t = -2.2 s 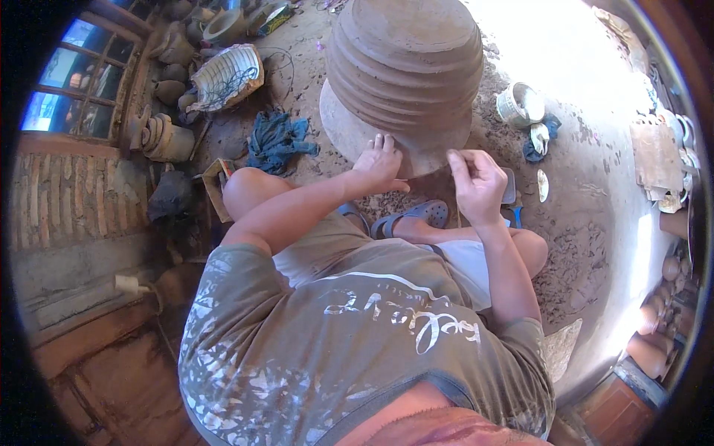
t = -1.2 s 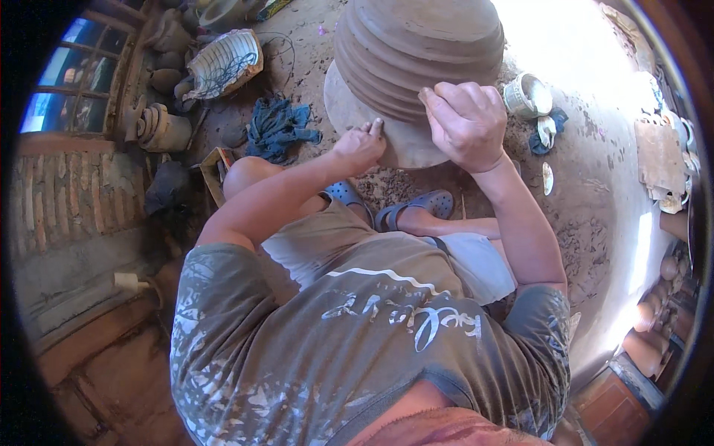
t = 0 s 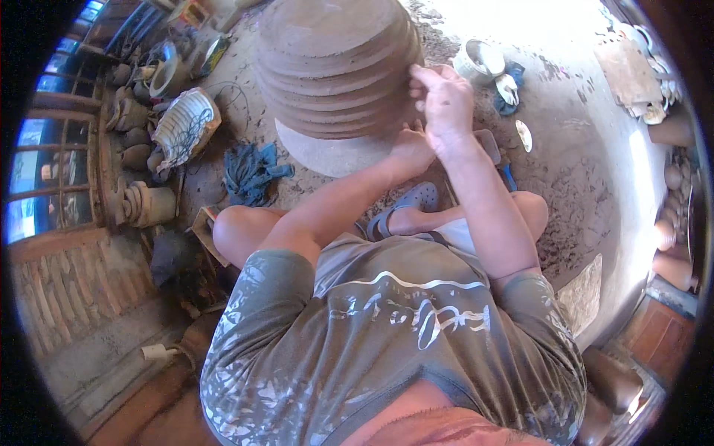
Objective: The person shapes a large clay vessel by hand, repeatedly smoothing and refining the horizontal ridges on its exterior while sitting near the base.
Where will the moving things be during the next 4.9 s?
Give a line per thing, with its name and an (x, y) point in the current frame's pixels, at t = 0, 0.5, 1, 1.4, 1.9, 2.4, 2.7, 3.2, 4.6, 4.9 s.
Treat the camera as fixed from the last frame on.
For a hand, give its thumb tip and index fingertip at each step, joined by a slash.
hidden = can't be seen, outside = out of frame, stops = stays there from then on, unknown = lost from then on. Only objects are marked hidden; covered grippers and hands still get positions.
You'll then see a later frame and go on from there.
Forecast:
large ribbed clay vessel: (338, 67) (321, 60) (337, 58) (337, 58) (337, 58) (337, 58) (341, 63) (339, 71) (336, 56) (336, 56)
round pottery turntable: (348, 125) (351, 115) (355, 114) (355, 114) (355, 114) (355, 114) (354, 121) (354, 126) (367, 114) (367, 114)
small piece of clay: (413, 70) (410, 128) (406, 175) (404, 192) (400, 194) (408, 136) (382, 122) (369, 119) hidden (371, 181)
left hand: (429, 152)/(425, 141) (399, 146)/(396, 139) (403, 169)/(406, 192) (403, 187)/(406, 205) (396, 189)/(399, 204) (341, 167)/(322, 159) (343, 163)/(312, 151) (337, 176)/(308, 148) (354, 170)/(344, 162) (362, 157)/(370, 193)
right hand: (413, 69)/(414, 75) (352, 178)/(360, 169) (414, 197)/(416, 182) (409, 209)/(409, 201) (407, 209)/(408, 202) (416, 143)/(413, 131) (387, 131)/(389, 121) (373, 121)/(391, 120) (371, 165)/(370, 144) (379, 200)/(377, 182)

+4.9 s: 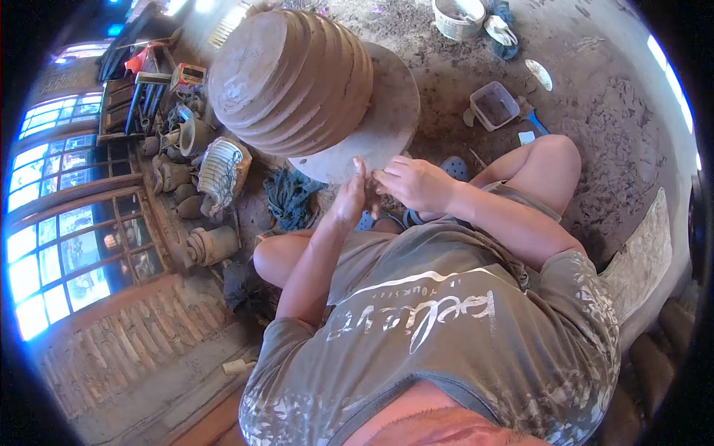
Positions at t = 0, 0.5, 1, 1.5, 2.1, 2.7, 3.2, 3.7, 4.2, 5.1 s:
small piece of clay: (374, 178) (384, 173) (351, 107) (343, 127) hidden hidden hidden hidden hidden hidden
left hand: (358, 159)/(381, 189) (377, 164)/(381, 173) (374, 176)/(337, 156) (341, 184)/(326, 141) (346, 185)/(323, 146) (386, 156)/(365, 145) (366, 159)/(366, 166) (386, 152)/(410, 179) (424, 176)/(421, 194) (427, 146)/(426, 152)
right hand: (386, 195)/(379, 178) (389, 176)/(390, 168) (355, 112)/(355, 104) (346, 125)/(363, 120) (376, 68)/(371, 59) (352, 132)/(352, 90) (382, 175)/(381, 161) (408, 184)/(408, 180) (433, 199)/(434, 189) (564, 311)/(567, 298)

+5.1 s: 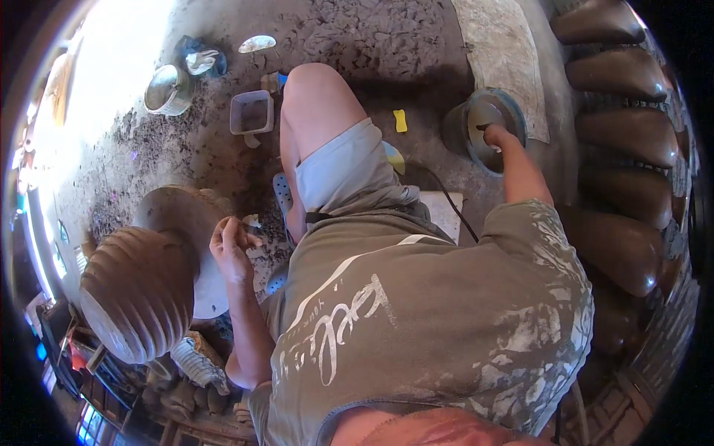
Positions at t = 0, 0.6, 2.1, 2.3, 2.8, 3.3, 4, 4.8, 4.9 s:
large ribbed clay vessel: (137, 294) (137, 294) (137, 294) (139, 294) (140, 285) (142, 276) (150, 268) (142, 285) (142, 287)
small piece of clay: hidden hidden (202, 245) (196, 267) (176, 311) (177, 314) (160, 284) (143, 248) (145, 252)
left hand: (230, 221)/(236, 222) (215, 233)/(226, 226) (241, 240)/(228, 250) (243, 246)/(230, 255) (246, 243)/(230, 249) (243, 276)/(229, 272) (232, 306)/(224, 303) (251, 235)/(245, 232) (247, 221)/(242, 218)
right hand: (484, 142)/(475, 132) (327, 51)/(331, 48) (209, 246)/(203, 240) (199, 266)/(190, 262) (183, 304)/(177, 311) (184, 304)/(177, 310) (154, 249)/(149, 251) (141, 248)/(148, 245) (144, 254)/(150, 251)

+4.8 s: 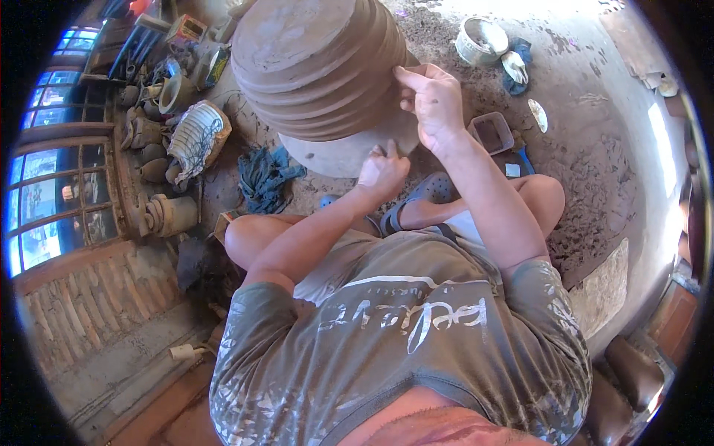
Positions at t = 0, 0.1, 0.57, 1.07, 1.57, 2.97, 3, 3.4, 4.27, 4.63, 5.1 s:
small piece of clay: (396, 70) (392, 73) (396, 121) (397, 163) (395, 127) hidden hidden hidden (401, 166) (399, 156) (396, 141)
left hand: (394, 173)/(394, 166) (407, 165)/(408, 159) (414, 149)/(410, 142) (390, 151)/(403, 165) (356, 159)/(344, 153) (365, 179)/(342, 152) (370, 176)/(347, 150) (372, 158)/(351, 142) (403, 162)/(401, 167) (375, 147)/(351, 141) (372, 171)/(346, 148)
right hand: (396, 68)/(401, 76) (390, 72)/(394, 80) (384, 133)/(394, 130) (404, 182)/(401, 174) (399, 138)/(398, 121) (382, 111)/(394, 66) (378, 115)/(393, 68) (334, 184)/(325, 157) (402, 175)/(403, 167) (416, 158)/(417, 158) (399, 144)/(402, 135)

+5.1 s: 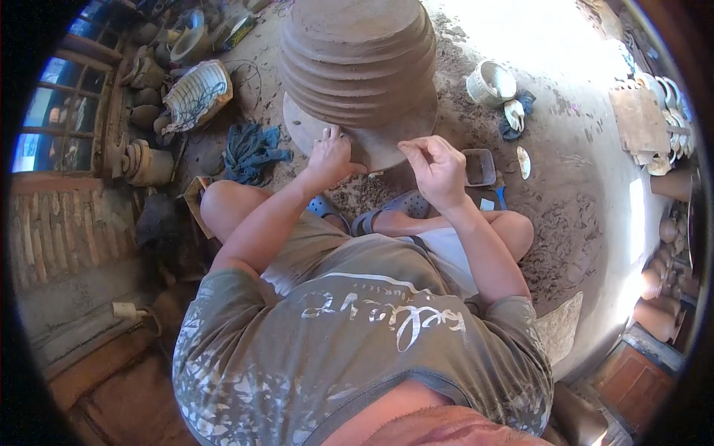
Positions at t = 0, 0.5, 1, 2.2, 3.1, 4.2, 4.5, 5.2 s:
large ribbed clay vessel: (358, 58) (363, 59) (364, 58) (353, 57) (353, 51) (353, 51) (353, 51) (338, 50)
round pottery turntable: (360, 117) (359, 120) (358, 119) (358, 117) (379, 112) (379, 112) (379, 112) (364, 110)
small piece of clay: (402, 145) (371, 110) (357, 111) (426, 81) hidden (396, 172) (397, 171) (417, 101)
left hand: (362, 171)/(343, 144) (360, 176)/(349, 151) (336, 171)/(331, 152) (359, 180)/(355, 160) (390, 159)/(376, 162) (398, 174)/(395, 186) (394, 166)/(392, 182) (342, 167)/(319, 137)
right hand: (404, 148)/(409, 141) (378, 118)/(373, 111) (368, 120)/(362, 113) (428, 79)/(428, 88) (406, 156)/(411, 148) (395, 191)/(398, 178) (396, 184)/(397, 171) (417, 109)/(421, 100)

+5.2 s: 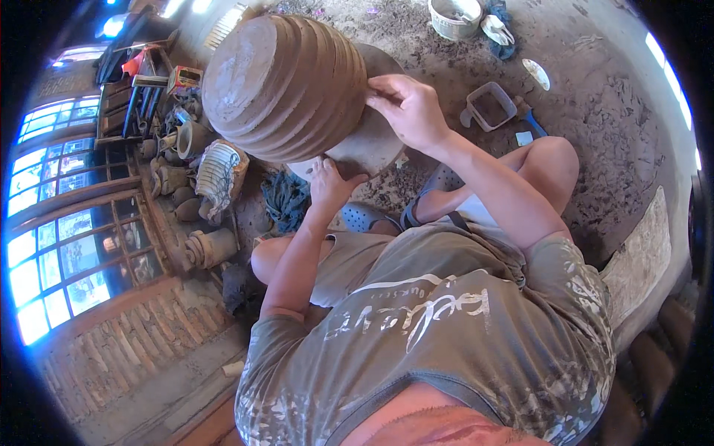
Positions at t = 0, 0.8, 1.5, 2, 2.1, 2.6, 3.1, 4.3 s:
large ribbed clay vessel: (284, 88) (286, 96) (286, 92) (285, 88) (285, 87) (285, 88) (285, 88) (303, 87)
small piece of clay: (367, 91) (352, 120) hidden hidden hidden hidden (381, 172) (334, 137)
left hand: (362, 177)/(327, 161) (318, 187)/(314, 150) (349, 185)/(323, 155) (363, 180)/(328, 159) (365, 181)/(329, 159) (347, 164)/(336, 159) (372, 169)/(390, 186) (379, 179)/(346, 159)
right hand: (371, 99)/(370, 87) (356, 117)/(371, 106) (371, 109)/(361, 80) (367, 118)/(360, 90) (369, 94)/(363, 72) (360, 171)/(352, 145) (388, 184)/(384, 168) (350, 144)/(339, 136)

